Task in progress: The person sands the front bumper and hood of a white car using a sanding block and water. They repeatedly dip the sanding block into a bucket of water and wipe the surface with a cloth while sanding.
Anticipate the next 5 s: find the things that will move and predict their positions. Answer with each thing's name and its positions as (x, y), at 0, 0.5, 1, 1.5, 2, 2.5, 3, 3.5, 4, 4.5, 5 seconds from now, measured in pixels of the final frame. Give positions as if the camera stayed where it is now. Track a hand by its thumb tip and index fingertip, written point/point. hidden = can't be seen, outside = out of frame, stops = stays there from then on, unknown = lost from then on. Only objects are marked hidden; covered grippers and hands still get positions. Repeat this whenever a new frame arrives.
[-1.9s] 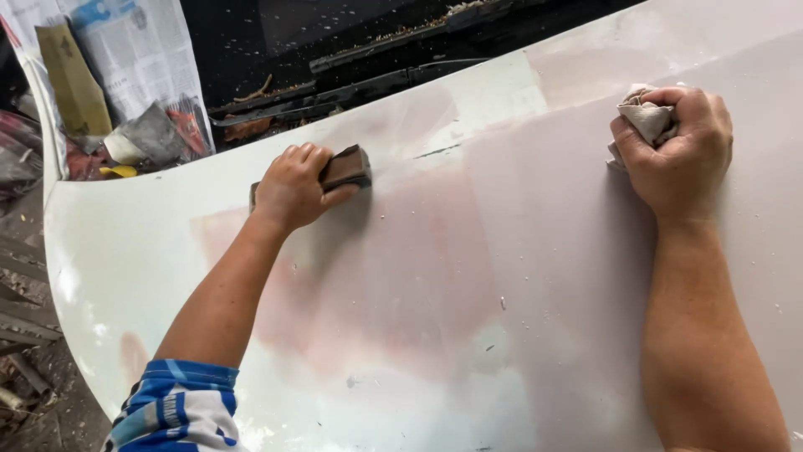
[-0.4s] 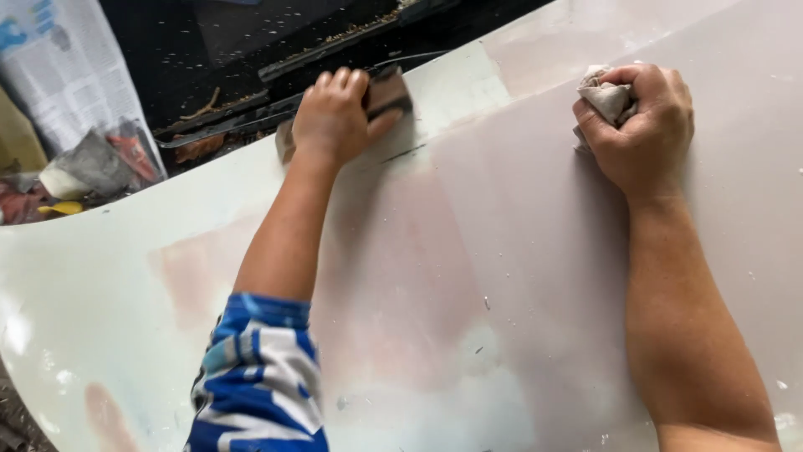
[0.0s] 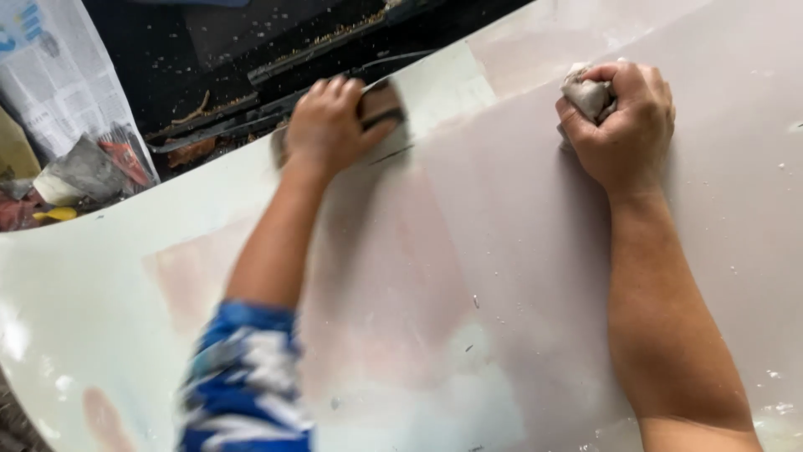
dark brown sanding block: (339, 124) (202, 344) (172, 366) (183, 361) (176, 377) (307, 413) (493, 451) (554, 350) (423, 113) (362, 132) (300, 171)
crumpled beige cloth: (586, 97) (581, 98) (315, 110) (249, 173) (470, 195) (659, 253) stops
left hand: (388, 128)/(351, 101) (257, 319)/(214, 304) (221, 330)/(184, 330) (232, 330)/(191, 327) (229, 343)/(183, 342) (301, 385)/(296, 371) outside/(469, 424) (222, 339)/(183, 314) (208, 317)/(162, 294) (206, 316)/(161, 294) (198, 318)/(156, 294)
right hand: (573, 104)/(590, 94) (552, 111)/(569, 77) (303, 119)/(306, 118) (248, 182)/(248, 176) (455, 201)/(475, 177) (500, 323)/(519, 266) (459, 444)/(481, 375) (524, 341)/(537, 275) (409, 138)/(385, 82) (352, 159)/(329, 117) (295, 196)/(273, 158)

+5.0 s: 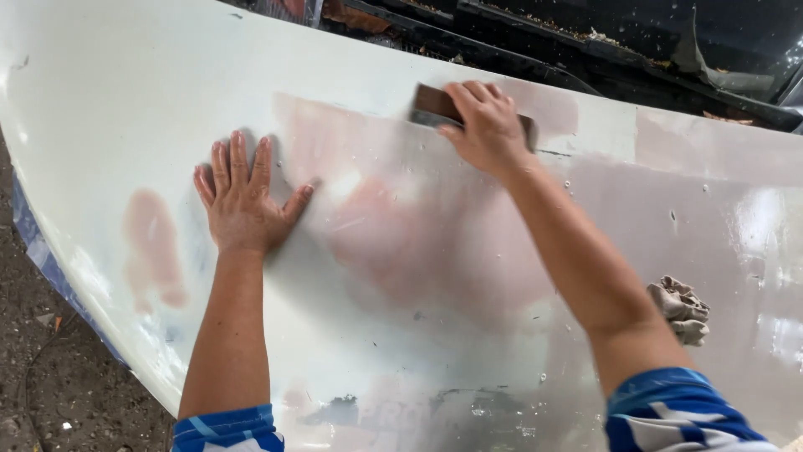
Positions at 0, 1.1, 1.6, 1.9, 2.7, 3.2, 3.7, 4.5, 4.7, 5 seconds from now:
dark brown sanding block: (473, 118) (508, 123) (494, 121) (415, 96) (516, 115) (528, 119) (509, 117) (434, 94) (509, 121) (432, 96)
left hand: (313, 189)/(265, 140) (311, 187)/(265, 138) (310, 189)/(265, 138) (305, 192)/(263, 141) (280, 213)/(249, 161) stops
right hand: (450, 134)/(458, 92) (479, 142)/(478, 99) (465, 139)/(464, 96) (394, 114)/(392, 71) (471, 125)/(479, 88) (492, 139)/(491, 96) (478, 141)/(458, 112) (419, 119)/(396, 87) (479, 141)/(459, 114) (421, 116)/(398, 87)

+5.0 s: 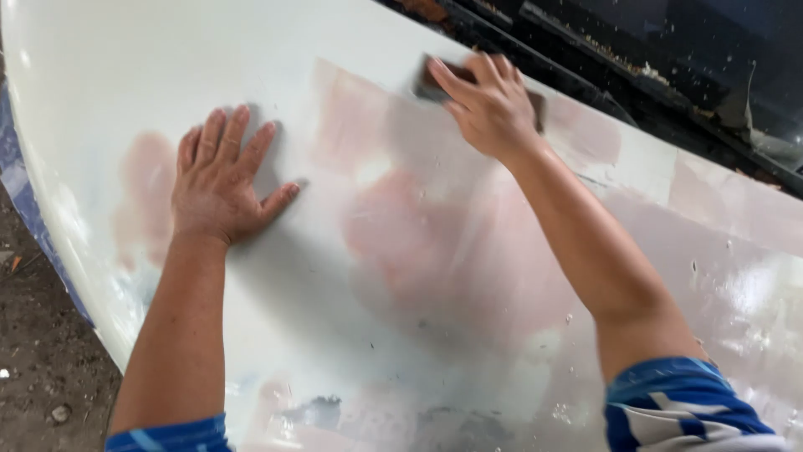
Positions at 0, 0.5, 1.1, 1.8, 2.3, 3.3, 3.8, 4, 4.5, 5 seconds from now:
dark brown sanding block: (481, 94) (491, 90) (481, 83) (532, 132) (511, 114) (487, 104) (462, 88) (560, 143) (534, 128) (544, 129)
right hand: (463, 113)/(448, 77) (466, 108)/(448, 75) (464, 110)/(448, 80) (504, 140)/(492, 107) (486, 125)/(472, 90) (467, 116)/(452, 79) (438, 102)/(422, 59) (520, 150)/(510, 115) (500, 146)/(484, 112) (520, 145)/(508, 110)

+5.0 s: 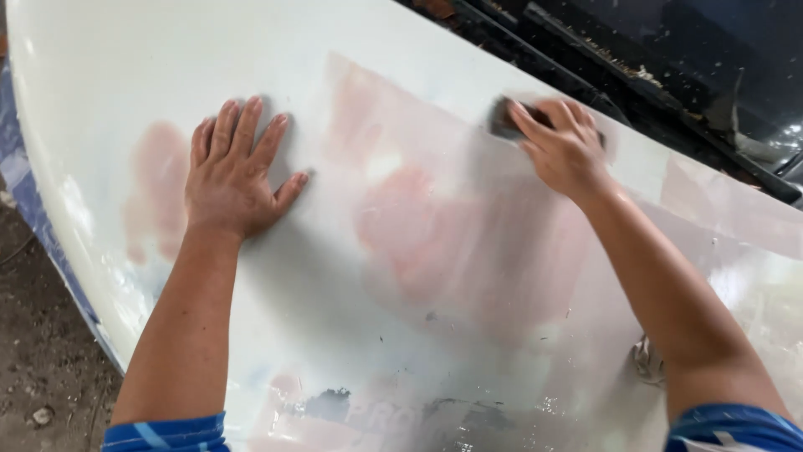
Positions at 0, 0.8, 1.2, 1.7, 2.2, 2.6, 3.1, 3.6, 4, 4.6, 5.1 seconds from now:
dark brown sanding block: (547, 129) (484, 118) (556, 140) (566, 160) (561, 154) (556, 161) (554, 137) (544, 108) (550, 111) (543, 128) (547, 148)
right hand: (523, 144)/(513, 110) (467, 115)/(458, 77) (518, 142)/(510, 109) (530, 161)/(546, 124) (509, 142)/(539, 120) (505, 155)/(537, 134) (503, 129)/(539, 110) (496, 105)/(533, 88) (499, 116)/(534, 99) (498, 128)/(532, 106) (501, 144)/(535, 117)

